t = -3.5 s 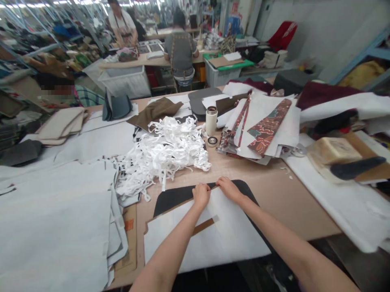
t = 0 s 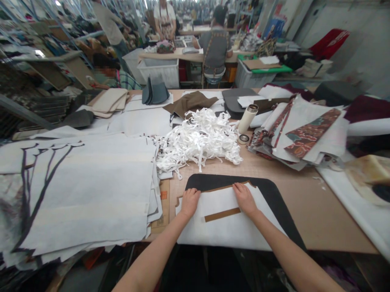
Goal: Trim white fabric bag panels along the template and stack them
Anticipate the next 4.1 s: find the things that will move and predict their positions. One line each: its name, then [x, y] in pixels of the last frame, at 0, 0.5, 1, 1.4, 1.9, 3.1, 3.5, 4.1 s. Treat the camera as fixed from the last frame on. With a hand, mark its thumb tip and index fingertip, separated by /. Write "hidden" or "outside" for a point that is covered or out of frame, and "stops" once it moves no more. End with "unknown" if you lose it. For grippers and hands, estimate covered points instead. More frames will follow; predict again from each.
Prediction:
left hand: [198, 196]/[200, 193] [196, 198]/[197, 196] [189, 200]/[192, 198] [183, 196]/[185, 196] [184, 201]/[184, 199] [180, 206]/[183, 197] [180, 199]/[183, 198] [184, 198]/[186, 196]
right hand: [237, 191]/[231, 185] [207, 198]/[203, 194] [199, 200]/[194, 197] [189, 196]/[188, 193] [196, 191]/[196, 192] [189, 198]/[182, 194] [191, 192]/[189, 189] [204, 196]/[200, 194]

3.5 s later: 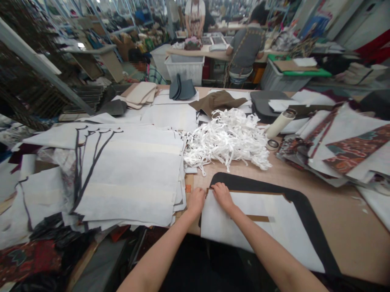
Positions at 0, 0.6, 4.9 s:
white panel with tan-brown edge and slot: [253, 224] [252, 223] [127, 171]
left hand: [204, 195]/[206, 194] [208, 195]/[209, 193] outside
right hand: [214, 190]/[212, 187] [228, 196]/[223, 193] unknown

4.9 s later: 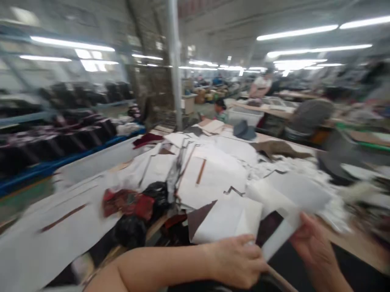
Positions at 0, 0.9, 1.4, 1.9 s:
white panel with dark maroon backing and slot: [265, 215] [293, 267] [311, 265] hidden
left hand: [258, 276]/[253, 272] [260, 241]/[253, 238] [254, 235]/[248, 231] [368, 283]/[343, 268]

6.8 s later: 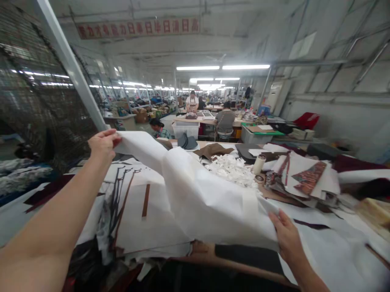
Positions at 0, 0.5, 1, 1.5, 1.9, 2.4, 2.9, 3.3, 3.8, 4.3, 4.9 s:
white taped panel with grey edge: [216, 207] [259, 244] [257, 241] [257, 246] [244, 247] [236, 247] [235, 244] [235, 243] [236, 245] [237, 247] [240, 247]
white panel with dark olive-brown backing: hidden [110, 168] [112, 186] stops
right hand: [271, 213]/[270, 208] [296, 243]/[295, 244] [299, 242]/[296, 240] [304, 238]/[295, 233] [276, 229]/[276, 231] [275, 228]/[272, 225] [274, 229]/[269, 227] [274, 230]/[269, 224] [280, 235]/[274, 230] [280, 235]/[275, 229] [272, 224]/[267, 223]

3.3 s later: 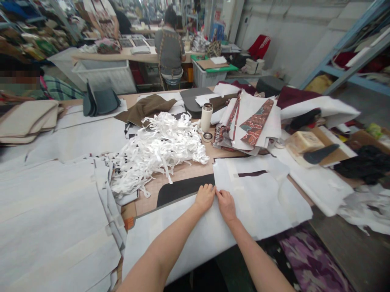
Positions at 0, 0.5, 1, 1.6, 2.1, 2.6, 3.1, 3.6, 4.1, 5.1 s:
white taped panel with grey edge: [177, 234] [177, 235] [178, 237] [183, 232] [187, 233] [187, 234] [192, 230] [194, 225] stops
left hand: [213, 193]/[216, 187] [217, 195]/[219, 193] [216, 196]/[218, 194] [203, 190]/[204, 189] [201, 196]/[202, 195] [176, 209]/[179, 204] [155, 214]/[158, 213] [160, 209]/[164, 202] [160, 208]/[163, 206] [148, 206]/[149, 202]
right hand: [219, 196]/[214, 190] [224, 199]/[220, 194] [224, 198]/[220, 193] [217, 190]/[213, 189] [210, 193]/[205, 192] [198, 200]/[193, 197] [208, 195]/[203, 192] [207, 192]/[205, 189] [170, 206]/[166, 203] [154, 204]/[154, 201]

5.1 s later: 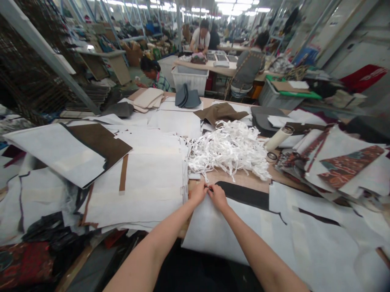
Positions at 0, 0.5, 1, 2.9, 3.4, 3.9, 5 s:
white taped panel with grey edge: [239, 231] [240, 232] [240, 233] hidden [173, 189] [135, 176] [135, 176]
white panel with dark olive-brown backing: [79, 151] [79, 151] [79, 151] [79, 151] [77, 153] [63, 148] [214, 229]
left hand: [206, 189]/[206, 187] [203, 195]/[204, 195] [203, 196]/[205, 194] [206, 212]/[200, 201] [92, 184]/[90, 172] outside/[18, 164] [218, 227]/[220, 214]

